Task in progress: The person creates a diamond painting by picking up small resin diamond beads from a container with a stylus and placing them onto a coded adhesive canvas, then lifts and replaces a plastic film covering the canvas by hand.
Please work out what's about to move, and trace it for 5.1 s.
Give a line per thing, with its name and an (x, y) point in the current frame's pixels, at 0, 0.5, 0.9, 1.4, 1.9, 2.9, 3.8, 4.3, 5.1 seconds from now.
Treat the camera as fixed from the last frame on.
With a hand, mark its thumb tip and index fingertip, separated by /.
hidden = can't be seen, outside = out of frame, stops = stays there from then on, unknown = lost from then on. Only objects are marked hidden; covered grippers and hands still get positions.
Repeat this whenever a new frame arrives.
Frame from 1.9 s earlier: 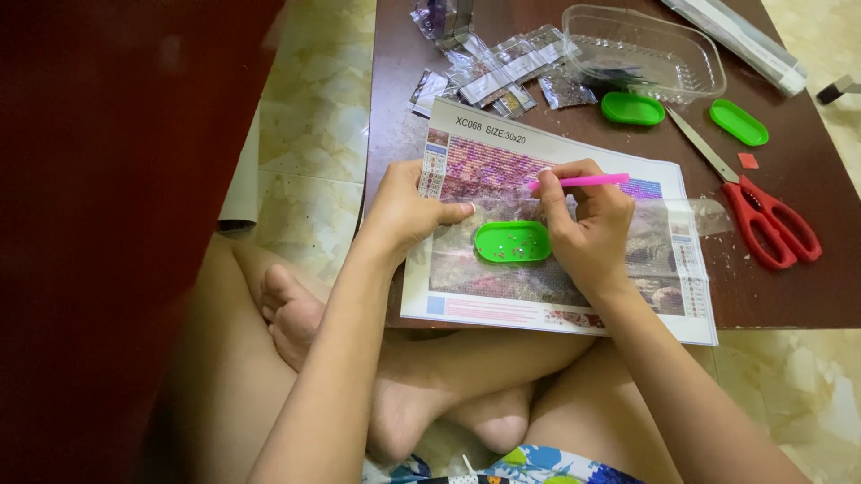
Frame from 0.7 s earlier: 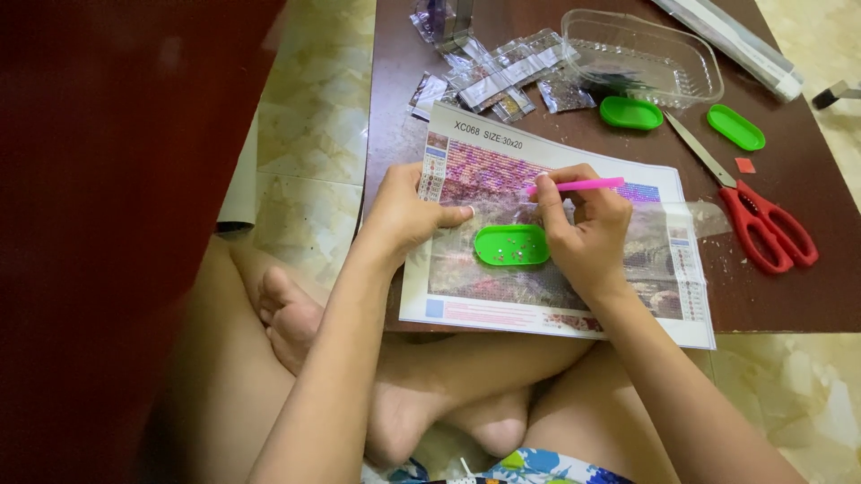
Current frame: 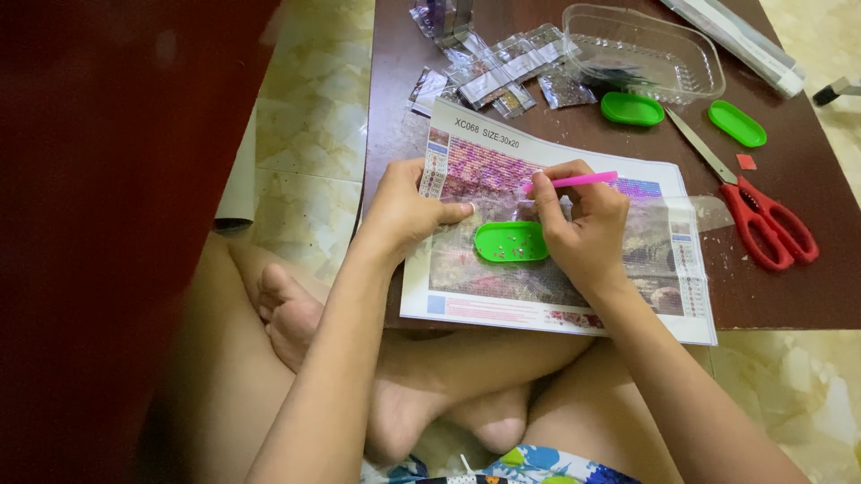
pink stylus pen: (572, 181) (571, 181) (579, 179) (597, 190) (625, 223) (750, 116) (851, 20) (765, 105) (719, 209)
green oval tray with beads: (513, 242) (513, 242) (513, 242) (513, 242) (543, 208) (634, 129) (630, 58) (629, 116) (633, 193)
diamond painting canvas with clear film: (554, 227) (554, 228) (553, 228) (562, 230) (602, 232) (676, 344) stops
left hand: (474, 213)/(462, 186) (474, 214)/(460, 185) (476, 214)/(461, 188) (480, 211)/(458, 175) (462, 169)/(420, 83) (586, 163)/(602, 136) (574, 109)/(572, 56) (592, 157)/(610, 107) (530, 183)/(525, 154)
right hand: (538, 176)/(536, 183) (539, 175)/(536, 185) (546, 173)/(542, 181) (558, 169)/(546, 163) (557, 235)/(575, 184) (658, 176)/(679, 98) (663, 129)/outside (646, 168)/(685, 89) (638, 222)/(679, 192)

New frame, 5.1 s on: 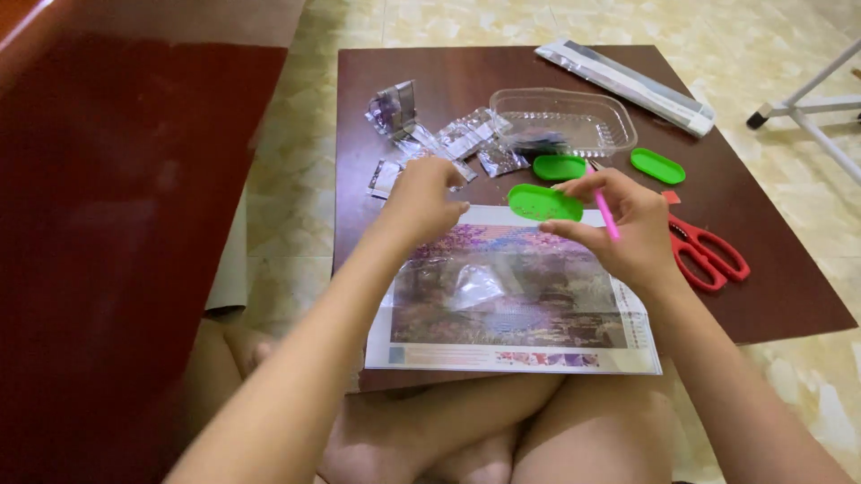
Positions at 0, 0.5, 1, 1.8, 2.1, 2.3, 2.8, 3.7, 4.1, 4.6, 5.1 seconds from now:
pink stylus pen: (603, 206) (543, 237) (542, 244) (547, 242) (548, 242) (547, 240) (524, 244) stops
green oval tray with beads: (545, 204) (497, 232) (500, 235) (502, 231) (502, 230) (502, 229) (477, 237) stops
diamond painting canvas with clear film: (511, 286) (482, 271) (478, 256) (474, 252) (471, 257) (473, 261) (460, 250) (453, 245) stops
left hand: (464, 209)/(457, 185) (443, 260)/(371, 211) (434, 262)/(370, 224) (422, 236)/(396, 230) (422, 237)/(408, 246) (425, 252)/(406, 249) (417, 246)/(401, 241) stops
right hand: (542, 226)/(569, 197) (493, 252)/(515, 226) (498, 254)/(520, 231) (498, 249)/(523, 231) (499, 248)/(524, 228) (497, 249)/(522, 229) (473, 256)/(496, 232) stops

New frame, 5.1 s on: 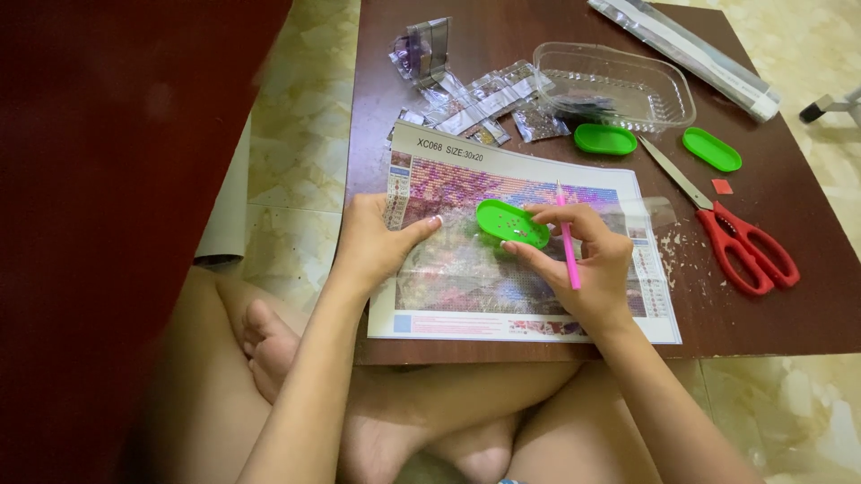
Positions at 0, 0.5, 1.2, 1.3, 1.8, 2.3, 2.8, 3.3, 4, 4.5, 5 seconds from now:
pink stylus pen: (566, 237) (566, 237) (566, 240) (562, 242) (602, 234) (613, 223) (616, 214) (591, 241) (590, 228) (580, 232) (598, 178)
green oval tray with beads: (513, 225) (512, 225) (512, 227) (509, 231) (541, 220) (557, 214) (557, 208) (530, 238) (518, 250) stops
right hand: (509, 245)/(539, 223) (509, 246)/(538, 222) (510, 248)/(538, 225) (506, 250)/(535, 227) (545, 240)/(567, 215) (555, 234)/(581, 208) (555, 228)/(580, 199) (535, 258)/(553, 226) (557, 220)/(546, 226) (546, 224)/(544, 237) (559, 169)/(552, 177)

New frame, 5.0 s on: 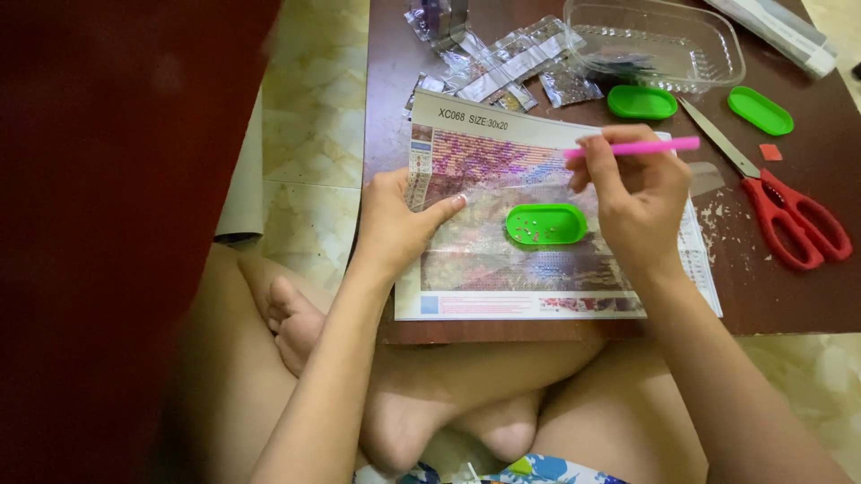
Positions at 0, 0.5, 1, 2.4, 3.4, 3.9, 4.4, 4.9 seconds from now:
pink stylus pen: (632, 148) (590, 153) (577, 165) (565, 173) (618, 207) (605, 214) (613, 206) (567, 160)
right hand: (589, 138)/(581, 147) (554, 149)/(546, 156) (538, 163)/(534, 166) (523, 173)/(519, 170) (578, 199)/(569, 211) (575, 205)/(565, 220) (577, 196)/(567, 211) (528, 158)/(525, 170)

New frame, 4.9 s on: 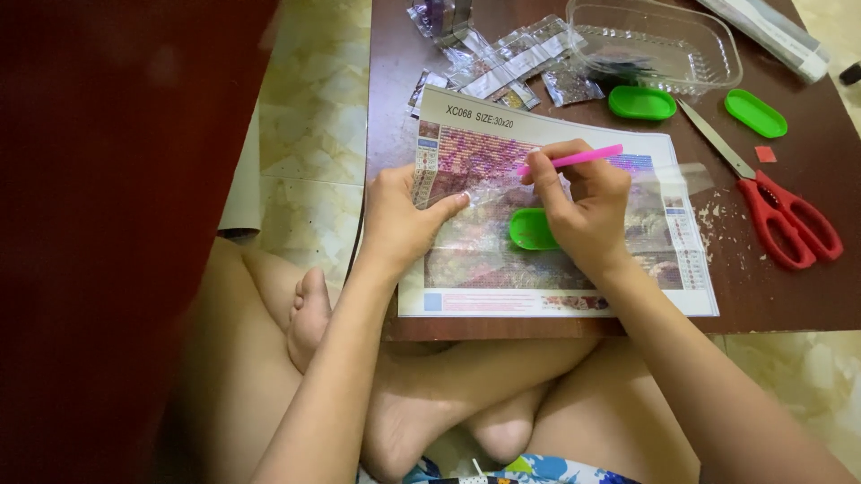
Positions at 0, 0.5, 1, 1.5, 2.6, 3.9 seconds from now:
pink stylus pen: (572, 159) (563, 160) (564, 159) (555, 162) (562, 161) (647, 222)
right hand: (533, 156)/(529, 168) (527, 157)/(523, 164) (528, 153)/(523, 164) (523, 156)/(518, 165) (528, 156)/(522, 168) (614, 209)/(602, 231)

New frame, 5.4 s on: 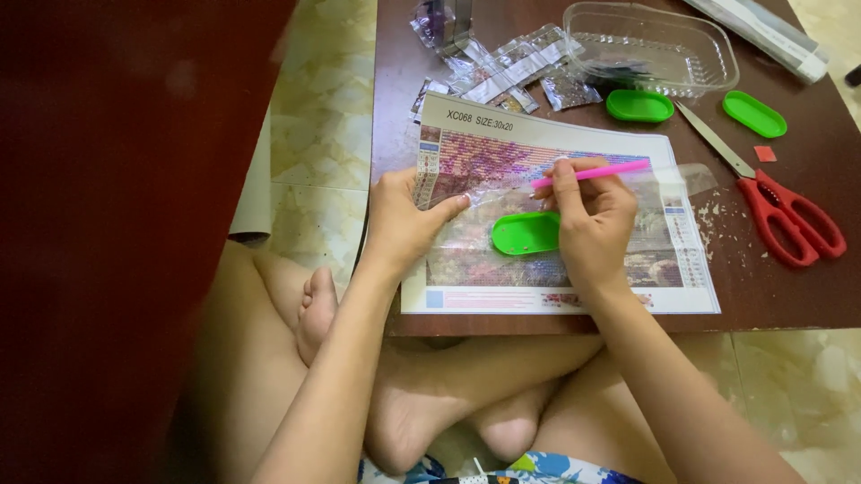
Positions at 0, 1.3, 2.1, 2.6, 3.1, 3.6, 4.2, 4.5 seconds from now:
pink stylus pen: (591, 173) (585, 165) (568, 181) (561, 185) (568, 182) (614, 180) (620, 197) (618, 197)
right hand: (564, 161)/(549, 177) (551, 159)/(543, 167) (531, 179)/(528, 179) (525, 186)/(520, 184) (533, 181)/(528, 179) (578, 174)/(574, 172) (585, 191)/(581, 186) (584, 191)/(580, 189)

